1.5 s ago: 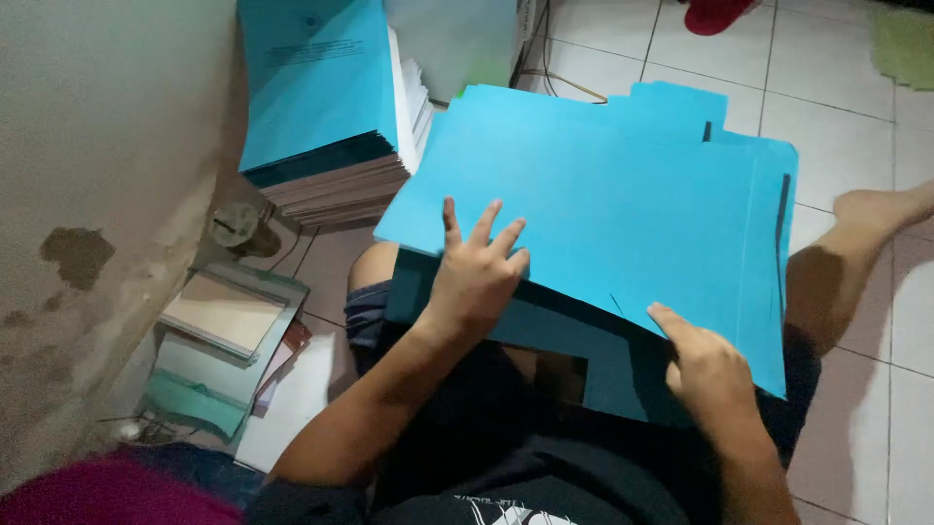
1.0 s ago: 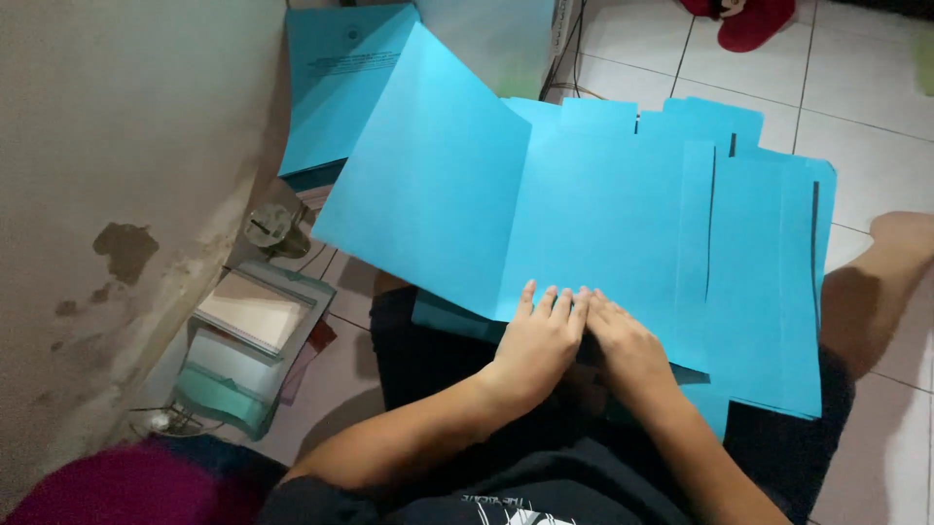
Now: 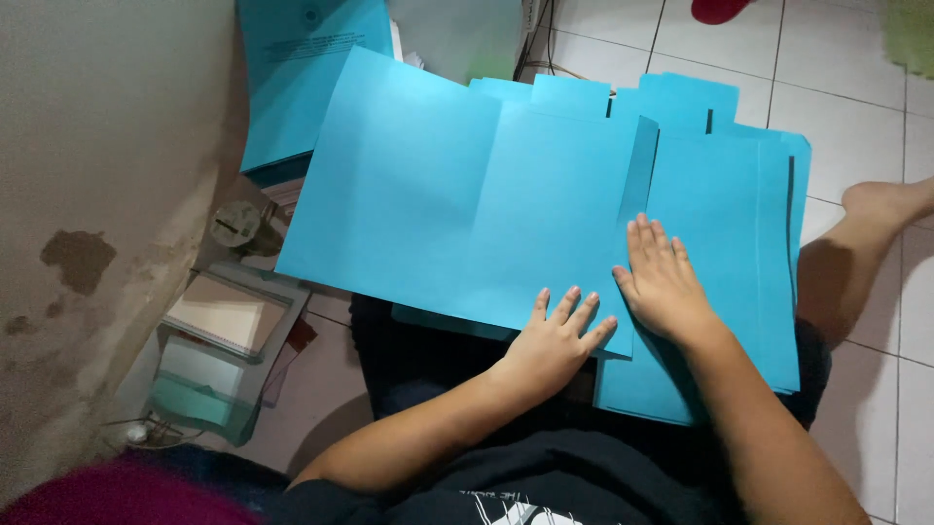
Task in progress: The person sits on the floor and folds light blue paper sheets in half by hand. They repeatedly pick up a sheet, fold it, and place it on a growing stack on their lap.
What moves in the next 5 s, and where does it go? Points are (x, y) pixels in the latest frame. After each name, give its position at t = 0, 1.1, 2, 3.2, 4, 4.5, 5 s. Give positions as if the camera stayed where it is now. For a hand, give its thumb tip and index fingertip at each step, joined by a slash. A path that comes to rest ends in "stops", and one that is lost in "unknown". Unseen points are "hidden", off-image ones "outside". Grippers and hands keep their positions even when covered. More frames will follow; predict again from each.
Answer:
light blue paper folder sheet: (479, 216) (478, 210) (476, 215) (574, 239) (580, 242) (569, 242) (583, 240)
left hand: (582, 345)/(612, 319) (584, 339)/(613, 316) (582, 319)/(612, 320) (501, 228)/(465, 179) (530, 218)/(503, 180) (520, 218)/(496, 179) (520, 215)/(480, 180)
right hand: (615, 270)/(631, 228) (615, 248)/(635, 209) (701, 260)/(705, 228) (681, 243)/(699, 208) (640, 216)/(684, 181) (562, 193)/(576, 156) (642, 245)/(675, 206)

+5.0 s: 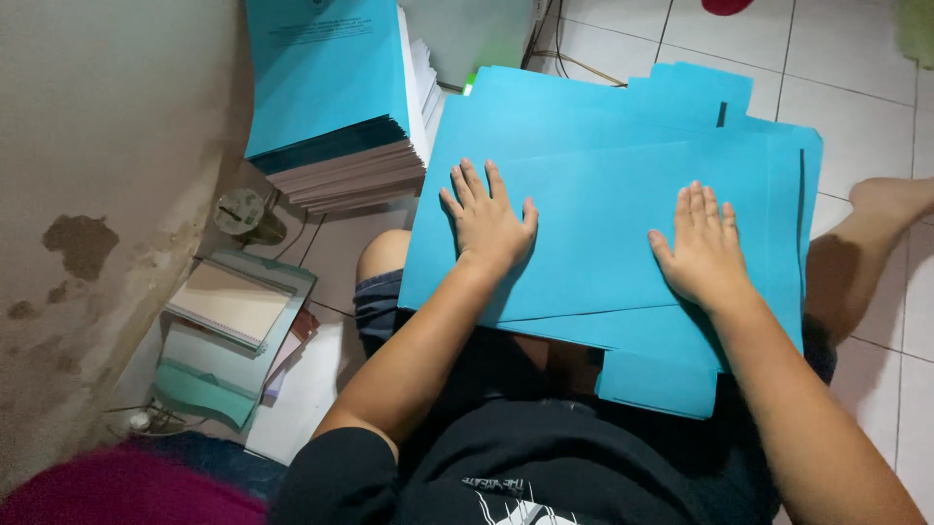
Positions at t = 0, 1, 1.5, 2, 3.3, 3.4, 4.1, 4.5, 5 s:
light blue paper folder sheet: (591, 230) (584, 234) (594, 232) (574, 239) (576, 238) (561, 251) (586, 228) (588, 227) (583, 236)
left hand: (529, 203)/(489, 168) (562, 279)/(545, 230) (533, 200)/(481, 161) (527, 188)/(511, 152) (520, 196)/(485, 161) (536, 194)/(509, 159) (535, 302)/(527, 255) (540, 323)/(527, 256) (536, 325)/(522, 260)
right hand: (651, 236)/(685, 198) (669, 231)/(698, 189) (666, 213)/(698, 171) (574, 191)/(583, 149) (617, 198)/(651, 163) (543, 204)/(556, 164) (649, 290)/(706, 251) (602, 288)/(621, 249) (706, 253)/(747, 233)

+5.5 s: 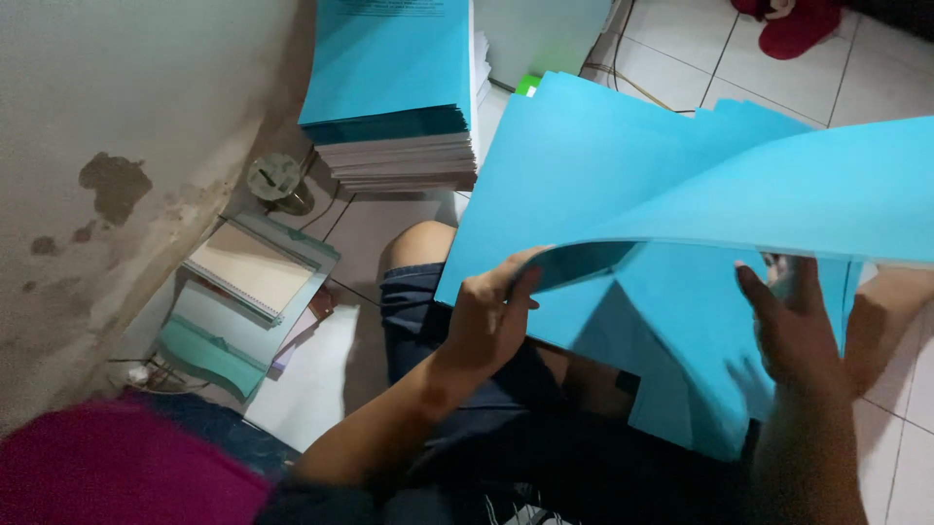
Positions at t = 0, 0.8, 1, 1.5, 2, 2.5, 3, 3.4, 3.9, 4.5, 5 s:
light blue paper folder sheet: (730, 204) (406, 35) (398, 43) (386, 57) (407, 53) stops
light blue paper folder sheet: (598, 182) (598, 182) (598, 182) (598, 182) (598, 182) (598, 182) (702, 258) (699, 247) (670, 240) (670, 235) (672, 232)
left hand: (540, 276)/(551, 252) (320, 67)/(287, 29) (345, 98)/(315, 72) (351, 114)/(308, 87) (353, 121)/(302, 88) (649, 400)/(699, 345) (627, 402)/(698, 330) (681, 367)/(668, 356) (668, 342)/(686, 330) (677, 366)/(682, 329) (678, 347)/(681, 336)
right hand: (748, 277)/(776, 260) (481, 39)/(466, 8) (461, 54)/(482, 19) (430, 100)/(468, 59) (468, 126)/(513, 55) (715, 407)/(722, 361) (739, 420)/(733, 397) (760, 369)/(757, 377) (695, 346)/(727, 308) (725, 330)/(759, 294) (690, 368)/(711, 317)

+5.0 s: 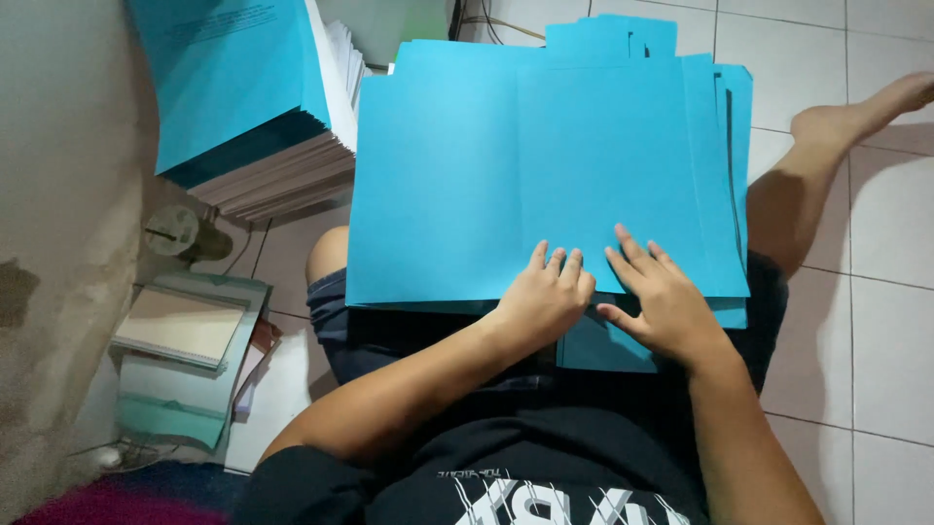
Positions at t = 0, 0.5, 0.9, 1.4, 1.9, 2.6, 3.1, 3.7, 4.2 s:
light blue paper folder sheet: (525, 182) (530, 180) (533, 169) (538, 163) (452, 170) (445, 172) (438, 176) (440, 176) (439, 183)
left hand: (580, 287)/(581, 275) (576, 284)/(574, 275) (566, 295)/(582, 272) (486, 230)/(496, 221) (554, 295)/(564, 269) (518, 310)/(555, 256) (549, 313)/(584, 276) (554, 305)/(583, 271) (553, 303)/(583, 270)
right hand: (596, 303)/(605, 249) (611, 296)/(604, 257) (600, 294)/(597, 263) (617, 279)/(593, 256) (534, 278)/(515, 249) (628, 274)/(658, 223) (599, 280)/(590, 255) (578, 241)/(593, 191) (572, 129)/(587, 90)

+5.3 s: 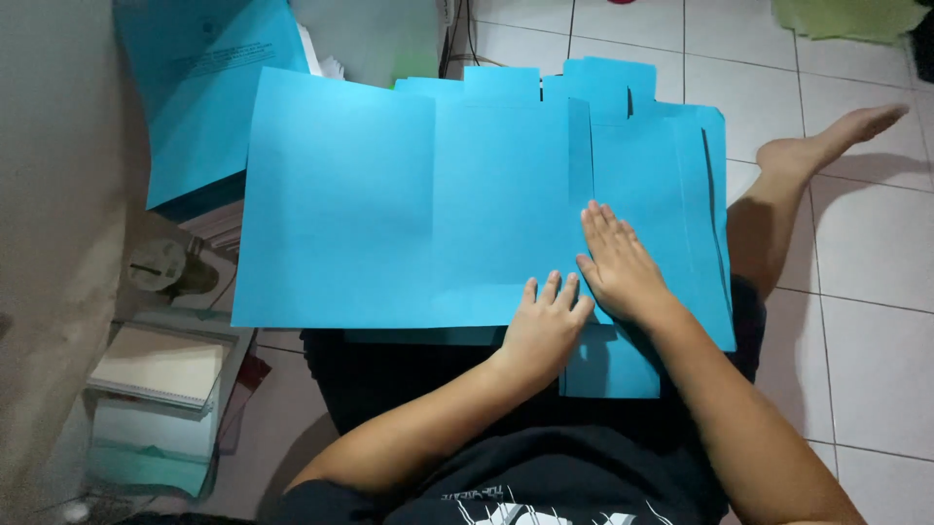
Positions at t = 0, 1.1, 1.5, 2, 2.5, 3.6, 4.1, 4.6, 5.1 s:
light blue paper folder sheet: (433, 211) (573, 266) (538, 233) (530, 238) (532, 249) (533, 241) stops
left hand: (568, 322)/(585, 300) (424, 277)/(417, 279) (494, 259)/(463, 212) (476, 238)/(463, 191) (474, 214)/(473, 179) (538, 219)/(535, 176) (478, 271)/(450, 229) (534, 246)/(521, 197) (455, 268)/(429, 225)
right hand: (580, 256)/(583, 213) (707, 259)/(711, 240) (634, 228)/(656, 196) (543, 262)/(555, 213) (511, 207)/(516, 162) (544, 206)/(562, 164) (613, 238)/(639, 193) (531, 226)/(527, 182) (616, 229)/(644, 188)

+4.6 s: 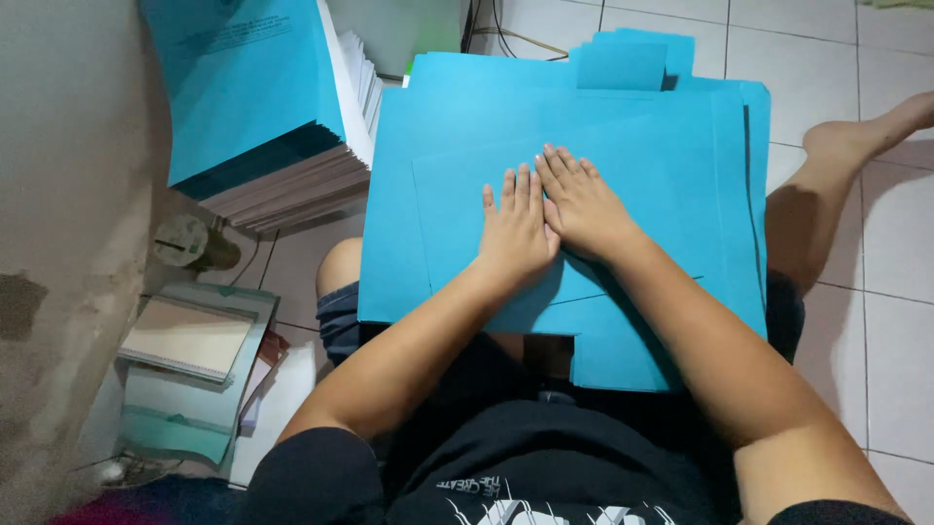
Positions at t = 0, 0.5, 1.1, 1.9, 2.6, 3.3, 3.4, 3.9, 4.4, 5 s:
light blue paper folder sheet: (552, 219) (550, 221) (554, 222) (548, 208) (562, 260) (290, 111) (271, 109) (228, 95) (233, 98) (247, 106)
left hand: (549, 230)/(537, 178) (466, 251)/(440, 206) (491, 245)/(461, 202) (465, 192)/(445, 154) (473, 347)/(481, 279) (238, 242)/(271, 263) (202, 201)/(204, 207) (217, 157)/(174, 140) (219, 158)/(174, 143) (525, 306)/(530, 276)
right hand: (546, 209)/(544, 162) (636, 214)/(669, 171) (619, 251)/(660, 211) (623, 171)/(643, 136) (702, 213)/(700, 204) (428, 181)/(434, 135) (390, 130)/(389, 95) (303, 78)/(293, 49) (303, 89)/(327, 64) (575, 258)/(568, 224)

